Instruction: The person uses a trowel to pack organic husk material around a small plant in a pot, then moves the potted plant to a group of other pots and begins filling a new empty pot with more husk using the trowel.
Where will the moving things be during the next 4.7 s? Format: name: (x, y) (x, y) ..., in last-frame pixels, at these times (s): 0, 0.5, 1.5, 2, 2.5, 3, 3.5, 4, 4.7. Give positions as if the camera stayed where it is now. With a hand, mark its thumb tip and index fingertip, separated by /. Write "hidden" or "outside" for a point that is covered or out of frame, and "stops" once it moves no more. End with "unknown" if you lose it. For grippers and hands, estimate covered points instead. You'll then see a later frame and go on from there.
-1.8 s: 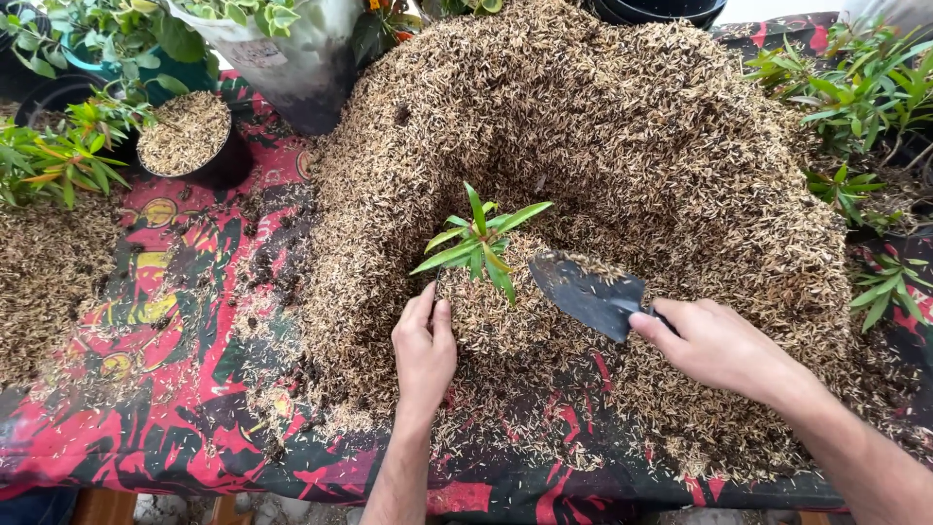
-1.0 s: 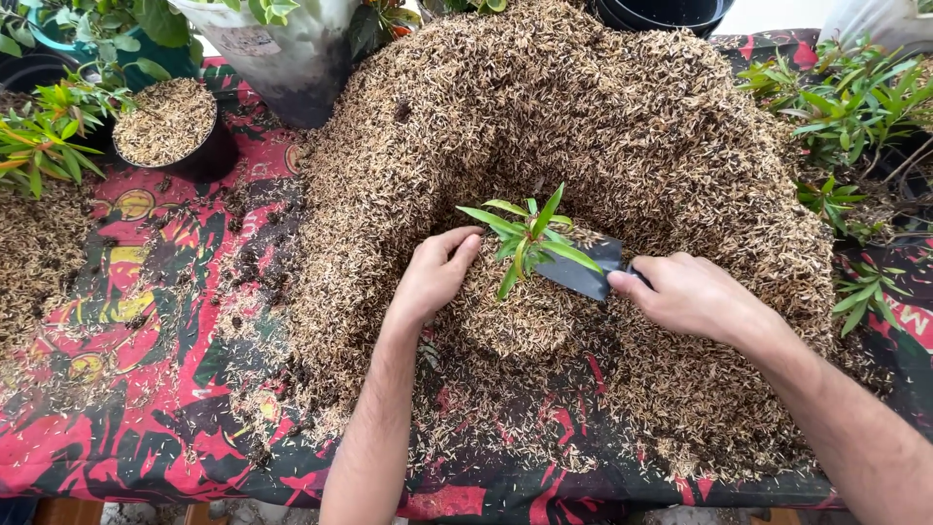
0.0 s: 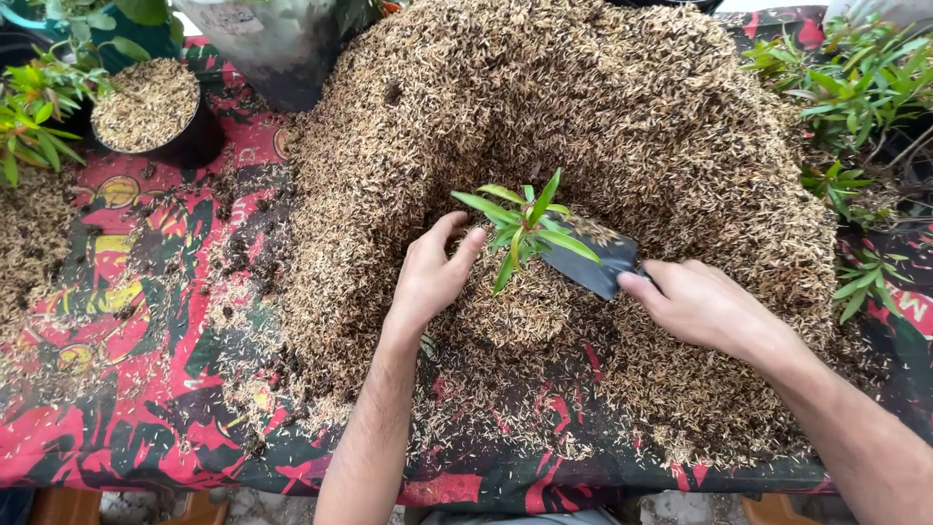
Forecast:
black garden trowel: (601, 264) (593, 321) (572, 333) (570, 333) (557, 340) (552, 340) (576, 341) (564, 340) (561, 333)
left hand: (481, 232)/(463, 212) (536, 302)/(452, 231) (512, 317)/(439, 255) (508, 313)/(446, 253) (491, 318)/(438, 264) (482, 303)/(451, 266) (453, 310)/(460, 307) (491, 315)/(465, 303) (476, 289)/(460, 287)
right hand: (624, 279)/(649, 316) (623, 333)/(645, 357) (596, 331)/(628, 363) (593, 330)/(628, 360) (579, 351)/(612, 365) (574, 349)/(612, 369) (608, 358)/(643, 388) (589, 354)/(624, 366) (588, 341)/(619, 376)

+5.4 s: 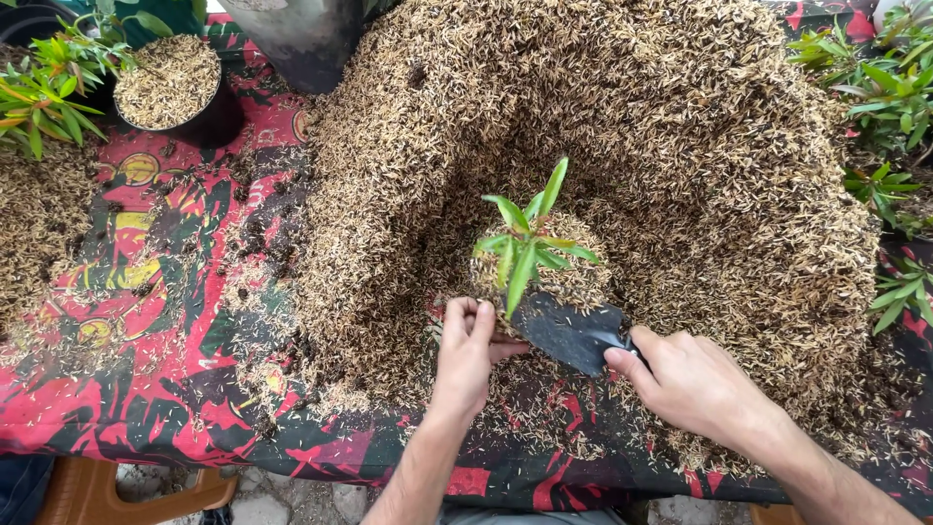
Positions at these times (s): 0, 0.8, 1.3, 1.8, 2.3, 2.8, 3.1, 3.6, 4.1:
black garden trowel: (583, 335) (578, 325) (611, 343) (590, 338) (592, 337) (599, 361) (592, 357) (594, 351) (614, 355)
black pot with small green plant and husks: (539, 276) (548, 273) (545, 277) (552, 277) (558, 274) (555, 270) (556, 277) (566, 284) (569, 285)
left hand: (486, 309)/(491, 315) (503, 302)/(485, 293) (472, 300)/(480, 302) (508, 314)/(498, 319) (514, 310)/(501, 321) (490, 284)/(494, 292) (508, 321)/(511, 330) (521, 318)/(512, 333) (504, 308)/(509, 320)
right hand: (612, 353)/(643, 374) (602, 329)/(638, 355) (648, 359)/(675, 399) (615, 341)/(647, 373) (612, 336)/(648, 368) (635, 381)/(669, 409) (623, 378)/(657, 403) (618, 364)/(655, 390) (645, 381)/(668, 415)

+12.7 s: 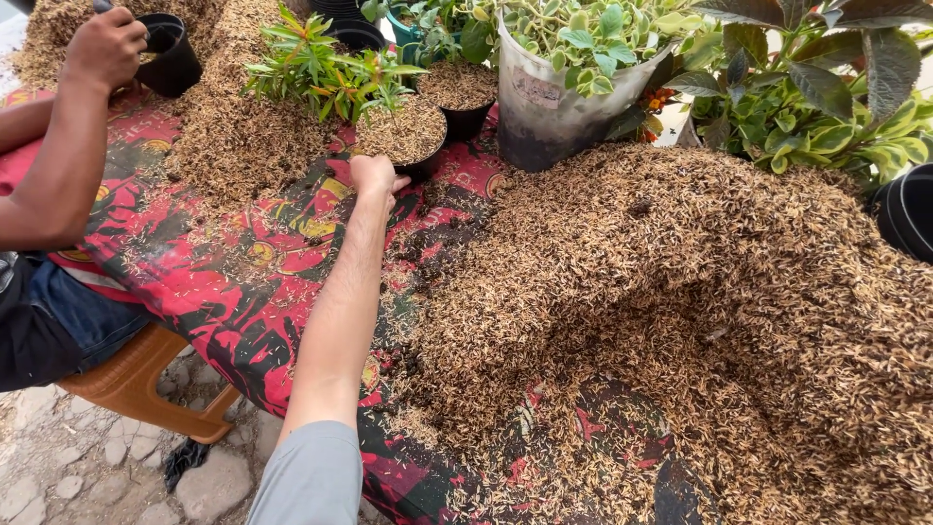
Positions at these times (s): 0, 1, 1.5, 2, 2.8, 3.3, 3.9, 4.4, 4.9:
black garden trowel: (681, 506) (681, 506) (681, 506) outside outside stops
empty black plastic pot: (911, 211) (911, 211) (911, 211) (911, 211) (911, 211) (894, 208) (895, 209) outside outside
left hand: (377, 156)/(370, 158) (376, 160)/(370, 163) (378, 158)/(373, 163) (402, 180)/(402, 172) (627, 457)/(636, 450) (622, 462)/(628, 454) (612, 454)/(616, 443) (606, 453)/(612, 442) (607, 435)/(614, 426)

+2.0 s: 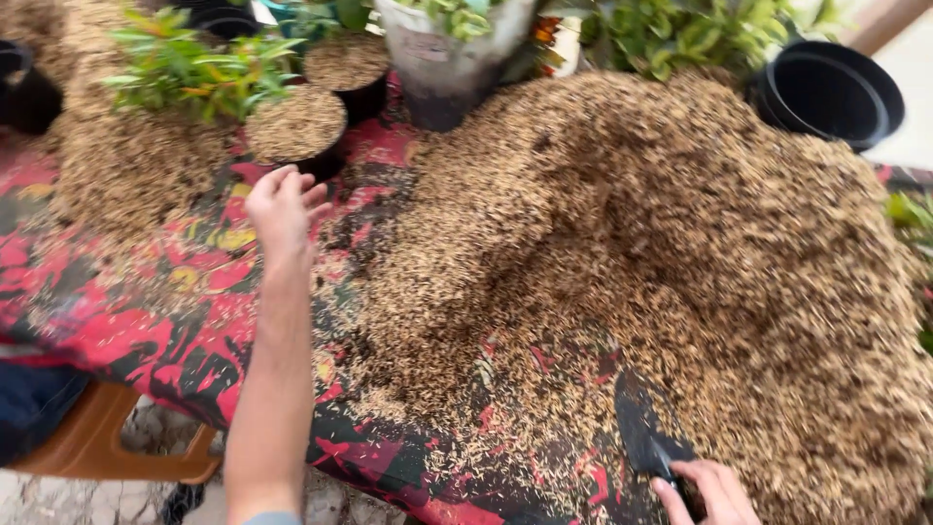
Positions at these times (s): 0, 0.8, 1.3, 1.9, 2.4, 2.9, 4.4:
black garden trowel: (652, 446) (661, 465) stops
empty black plastic pot: (828, 96) (828, 96) (781, 97) (785, 97) (817, 75) (826, 126) (601, 338)
left hand: (301, 174)/(301, 167) (576, 388)/(585, 380) (576, 394)/(581, 385) (567, 389)/(571, 378) (562, 390)/(567, 378) (558, 373)/(564, 363) (556, 346)/(551, 337)
right hand: (658, 482)/(671, 467) (865, 380)/(878, 374) (810, 137)/(805, 144) (778, 132)/(773, 140) (800, 107)/(811, 118) (855, 194)/(894, 208) (659, 489)/(677, 464)

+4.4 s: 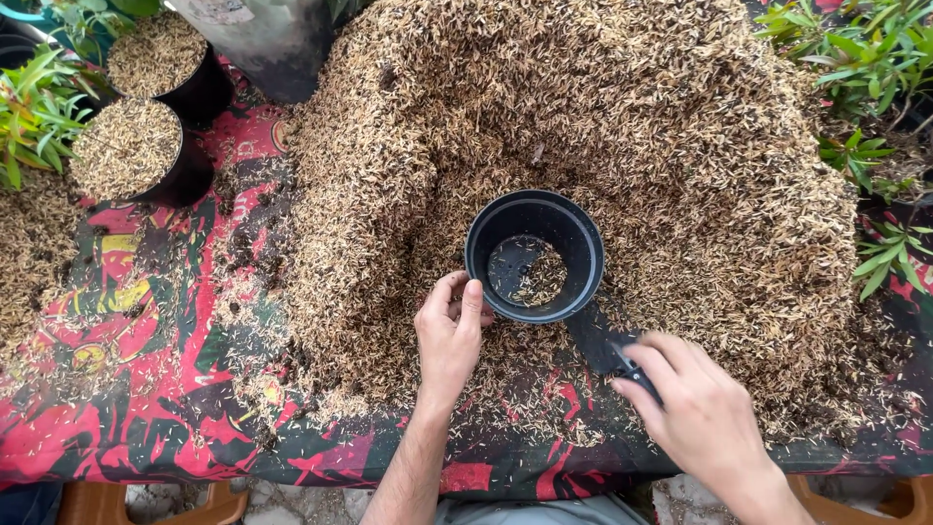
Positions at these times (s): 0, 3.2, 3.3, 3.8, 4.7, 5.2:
black garden trowel: (614, 354) (288, 342) (288, 345) (248, 353) (321, 368) (333, 350)
empty black plastic pot: (534, 257) (536, 201) (536, 201) (536, 201) (556, 217) (560, 218)
left hand: (477, 285)/(476, 276) (298, 381)/(332, 374) (297, 384)/(323, 374) (252, 388)/(275, 405) (317, 396)/(337, 425) (334, 370)/(345, 409)
right hand: (615, 385)/(627, 356) (264, 237)/(258, 220) (327, 266)/(322, 252) (622, 210)/(633, 182) (626, 215)/(620, 178) (632, 214)/(622, 177)

